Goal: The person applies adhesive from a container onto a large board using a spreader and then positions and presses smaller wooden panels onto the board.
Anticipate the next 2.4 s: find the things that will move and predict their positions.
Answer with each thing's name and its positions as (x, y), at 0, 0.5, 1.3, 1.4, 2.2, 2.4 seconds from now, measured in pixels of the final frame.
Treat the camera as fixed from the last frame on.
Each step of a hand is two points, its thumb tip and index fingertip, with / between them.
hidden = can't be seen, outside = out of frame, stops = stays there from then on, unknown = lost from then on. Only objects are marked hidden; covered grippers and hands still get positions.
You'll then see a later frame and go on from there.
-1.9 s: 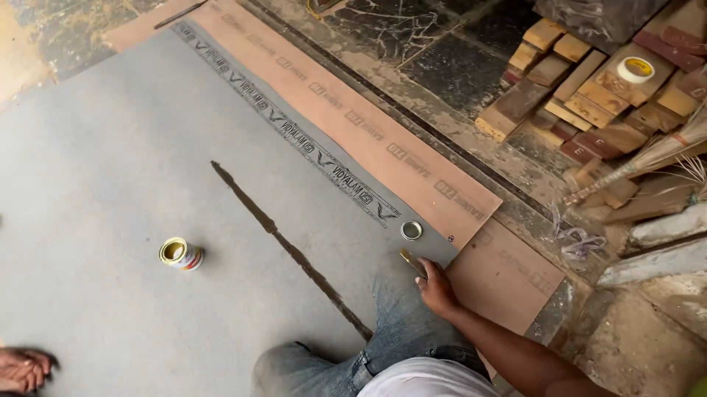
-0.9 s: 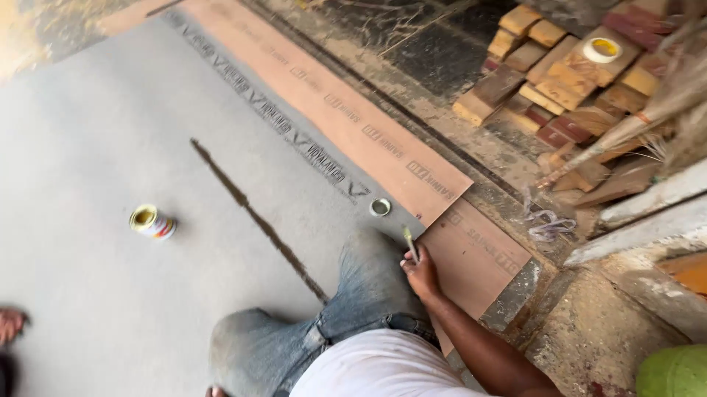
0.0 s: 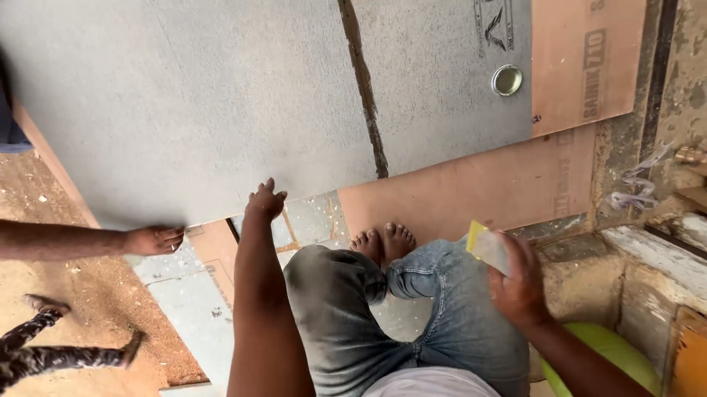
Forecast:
flat spreader with yellow glue-coated edge: (489, 248) (649, 357) outside hidden hidden hidden
left hand: (291, 200)/(277, 180) outside/(364, 382) outside outside unknown
right hand: (494, 266)/(503, 235) (652, 383)/(679, 353) outside unknown

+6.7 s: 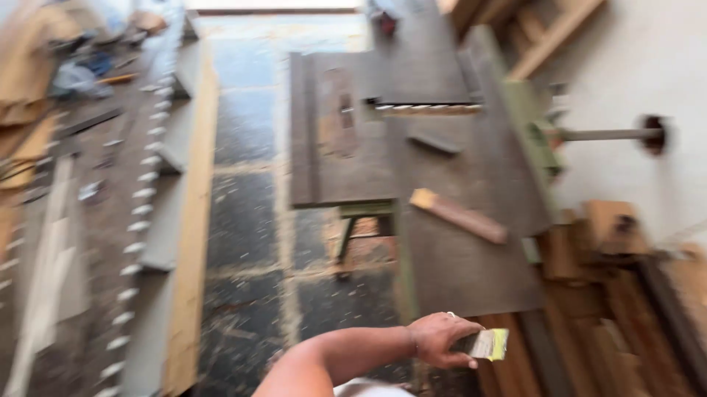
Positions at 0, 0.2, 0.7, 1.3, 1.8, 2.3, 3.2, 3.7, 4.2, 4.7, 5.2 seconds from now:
flat spreader with yellow glue-coated edge: (488, 344) (310, 299) (143, 203) (134, 75) outside outside outside outside outside outside outside
bunch of keys with red fob: hidden (427, 336) (235, 186) outside outside outside outside outside outside outside hidden
left hand: (469, 361)/(476, 325) (306, 323)/(310, 292) (156, 211)/(142, 202) (147, 77)/(141, 79) outside outside outside outside outside outside outside
right hand: (668, 310)/(638, 304) (436, 288)/(424, 287) (238, 165)/(238, 157) outside outside outside outside outside outside outside outside

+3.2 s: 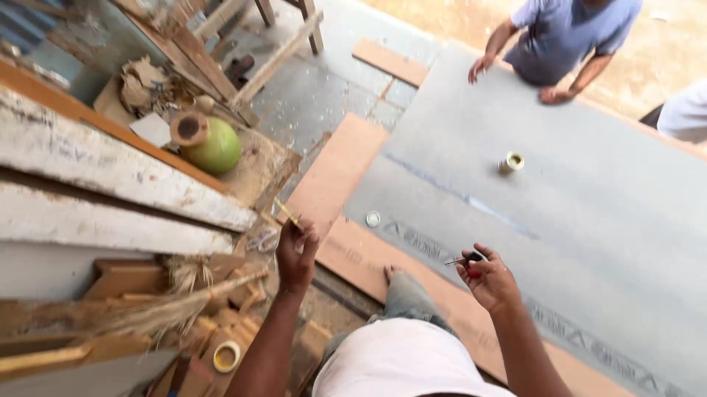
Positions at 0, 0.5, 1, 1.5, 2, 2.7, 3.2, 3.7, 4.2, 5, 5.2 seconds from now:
flat spreader with yellow glue-coated edge: (288, 214) (253, 176) (245, 17) (273, 5) outside outside outside (354, 29) (372, 21) (407, 115) (411, 130)
bunch of keys with red fob: (471, 264) (478, 109) (450, 37) (475, 22) hidden hidden hidden hidden hidden hidden hidden
left hand: (314, 237)/(302, 222) (269, 179)/(260, 188) (256, 26)/(250, 28) (286, 14)/(276, 16) outside outside outside (349, 28)/(343, 37) (372, 15)/(360, 28) (395, 114)/(400, 121) (400, 129)/(407, 132)
right hand: (472, 261)/(474, 246) (482, 94)/(484, 93) (470, 27)/(461, 31) (498, 8)/(487, 27) (393, 38)/(391, 48) outside/(245, 8) (261, 58)/(260, 64) (297, 111)/(302, 122) (308, 107)/(313, 119) (376, 167)/(382, 174) (394, 151)/(399, 154)

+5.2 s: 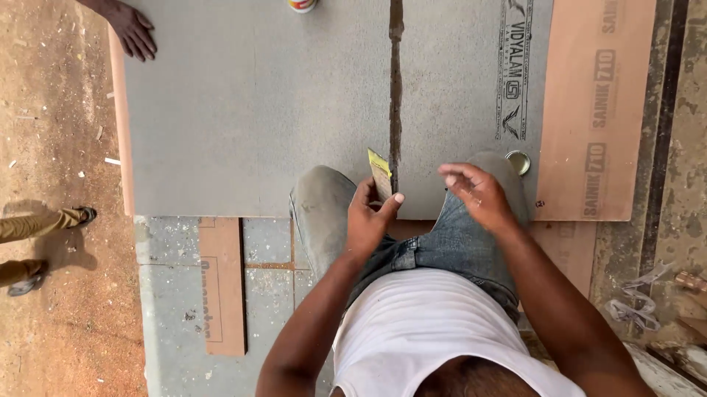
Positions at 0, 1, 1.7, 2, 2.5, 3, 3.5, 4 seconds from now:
flat spreader with yellow glue-coated edge: (381, 176) (453, 33) outside outside outside outside outside outside
small open adhesive tin: (302, 4) (302, 4) outside outside stops
left hand: (398, 200)/(384, 183) (312, 18)/(289, 16) outside outside outside stops
right hand: (446, 186)/(440, 174) (460, 36)/(457, 34) (459, 6)/(462, 3) outside outside outside outside outside

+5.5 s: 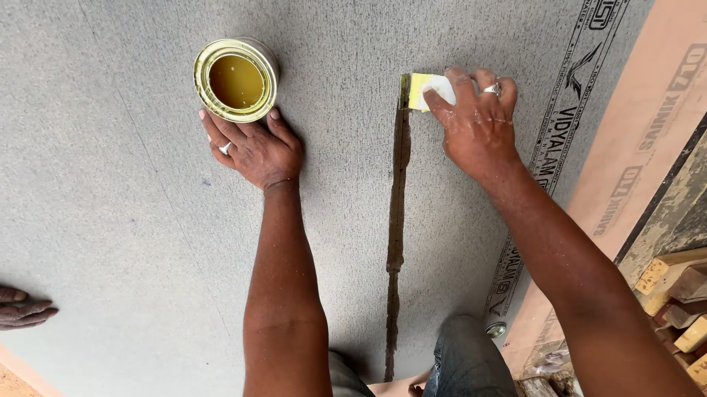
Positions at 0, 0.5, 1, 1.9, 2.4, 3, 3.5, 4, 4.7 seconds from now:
flat spreader with yellow glue-coated edge: (431, 92) (433, 83) (430, 38) outside outside outside (426, 1) (422, 88) (433, 7)
right hand: (448, 115)/(423, 101) (450, 102)/(427, 88) (455, 51)/(431, 37) outside outside outside (456, 15)/outside (452, 99)/(427, 86) (454, 30)/(434, 21)

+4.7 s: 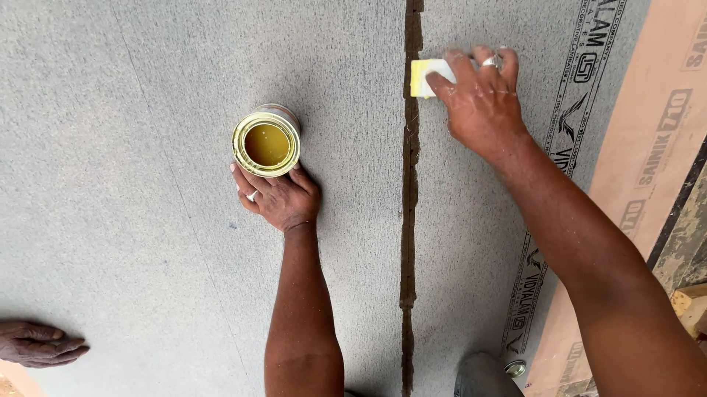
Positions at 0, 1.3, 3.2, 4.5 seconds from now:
flat spreader with yellow glue-coated edge: (431, 77) hidden outside outside
left hand: (293, 165)/(252, 153) (292, 172)/(255, 155) (293, 173)/(255, 157) (302, 168)/(267, 152)

